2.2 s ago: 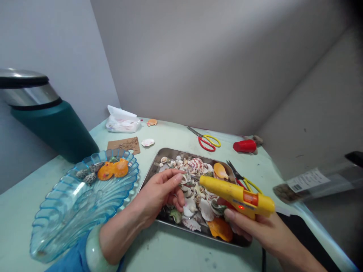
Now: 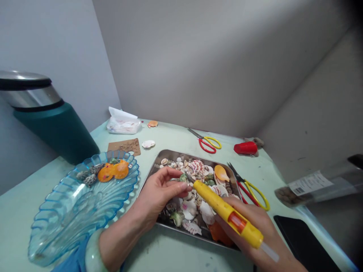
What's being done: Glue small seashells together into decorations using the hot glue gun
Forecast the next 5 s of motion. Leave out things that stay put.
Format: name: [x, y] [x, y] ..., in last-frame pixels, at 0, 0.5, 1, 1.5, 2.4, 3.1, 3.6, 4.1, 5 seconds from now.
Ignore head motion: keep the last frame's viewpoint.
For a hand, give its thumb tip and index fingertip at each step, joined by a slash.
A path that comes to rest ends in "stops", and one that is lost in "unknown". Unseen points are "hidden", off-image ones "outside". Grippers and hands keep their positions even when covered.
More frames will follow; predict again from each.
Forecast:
yellow hot glue gun: [228, 215] [216, 198] [208, 199] stops
small green seashell decoration: [185, 180] [185, 180] [189, 186] [189, 187] [190, 187] [191, 187] [190, 185] [209, 208] outside
left hand: [189, 183]/[181, 176] [186, 179]/[183, 173] [187, 188]/[190, 178] [188, 181]/[188, 181] [189, 187]/[189, 182] [190, 186]/[191, 183] [189, 187]/[191, 178] [207, 207]/[209, 193] outside
right hand: [222, 220]/[216, 220] [225, 208]/[218, 190] [198, 193]/[193, 178] [193, 196]/[188, 184] [196, 192]/[188, 183] [195, 191]/[191, 185] [196, 192]/[195, 182] [222, 217]/[223, 217] outside

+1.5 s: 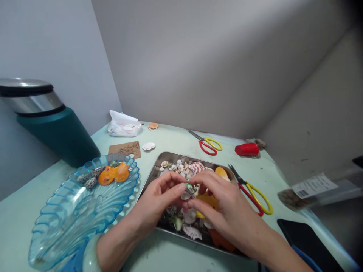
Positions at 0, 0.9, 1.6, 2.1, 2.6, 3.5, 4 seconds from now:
small green seashell decoration: [189, 190] [189, 190] [190, 190] [190, 188] [208, 212] outside hidden
left hand: [187, 184]/[187, 184] [188, 190]/[188, 185] [190, 189]/[191, 187] [188, 190]/[191, 181] [207, 212]/[208, 197] outside unknown
right hand: [193, 199]/[188, 187] [195, 195]/[187, 186] [195, 195]/[190, 188] [196, 196]/[194, 185] [222, 222]/[222, 222] outside unknown

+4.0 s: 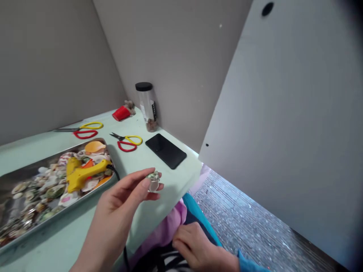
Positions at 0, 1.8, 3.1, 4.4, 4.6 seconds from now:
small green seashell decoration: [153, 180] [124, 180] [7, 165] [26, 164] [23, 166]
left hand: [151, 180]/[151, 170] [121, 184]/[118, 170] [3, 165]/[26, 156] [19, 164]/[39, 156] [13, 163]/[39, 156]
right hand: [174, 242]/[175, 254] [197, 248]/[197, 256] [21, 157]/[20, 163] [36, 159]/[43, 161] [37, 159]/[44, 162]

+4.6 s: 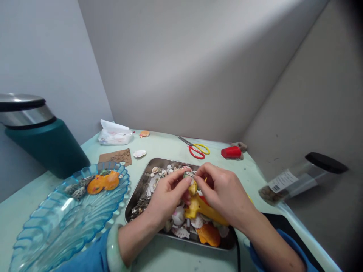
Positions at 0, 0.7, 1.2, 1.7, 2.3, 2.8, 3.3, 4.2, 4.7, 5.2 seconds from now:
left hand: [196, 177]/[196, 171] [192, 179]/[193, 170] [190, 177]/[192, 169] [193, 179]/[192, 170] [188, 177]/[191, 180] [189, 180]/[196, 175] [191, 179]/[193, 175] [187, 172]/[192, 171] [189, 177]/[190, 167] [189, 180]/[191, 168]
right hand: [197, 177]/[200, 183] [199, 178]/[198, 183] [196, 182]/[196, 186] [196, 182]/[197, 186] [198, 182]/[197, 187] [199, 182]/[192, 181] [196, 183]/[190, 179] [194, 181]/[190, 174] stops

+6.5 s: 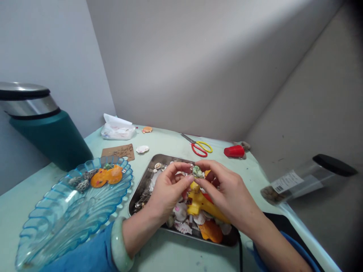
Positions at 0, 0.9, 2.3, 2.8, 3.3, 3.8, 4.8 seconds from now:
yellow hot glue gun: [201, 203] [201, 203] [201, 203] [201, 203] [201, 203] [201, 202] [232, 183]
small green seashell decoration: [197, 172] [198, 176] [163, 178] [93, 183] [92, 184] [92, 189] [92, 189]
left hand: [196, 176]/[190, 171] [191, 177]/[195, 180] [166, 191]/[165, 174] [91, 191]/[96, 185] [104, 189]/[107, 179] [170, 193]/[171, 193] [156, 183]/[158, 186]

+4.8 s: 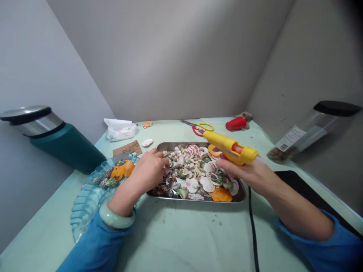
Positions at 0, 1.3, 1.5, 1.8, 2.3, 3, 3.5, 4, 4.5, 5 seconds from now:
yellow hot glue gun: [231, 150] [221, 157] [221, 157] [222, 158] [221, 160] [220, 158] [209, 153] [213, 154] [228, 158] [229, 164]
small silver metal ring base: hidden [179, 173] [184, 168] [183, 168] [187, 169] [193, 171] [198, 170] [199, 170] [190, 163] [188, 159]
left hand: [164, 167]/[167, 169] [178, 173]/[182, 174] [185, 168]/[188, 165] [185, 169]/[187, 166] [184, 171]/[185, 173] [198, 167]/[192, 169] [201, 174]/[199, 173] [200, 174]/[201, 173] [193, 163]/[191, 163] [188, 160]/[187, 160]
right hand: [217, 160]/[219, 159] [212, 165]/[218, 166] [211, 166]/[215, 165] [211, 167]/[217, 168] [210, 168]/[215, 170] [210, 167]/[210, 165] [199, 165]/[199, 162] [202, 167]/[201, 166] [215, 167]/[211, 171] [219, 174]/[214, 178]

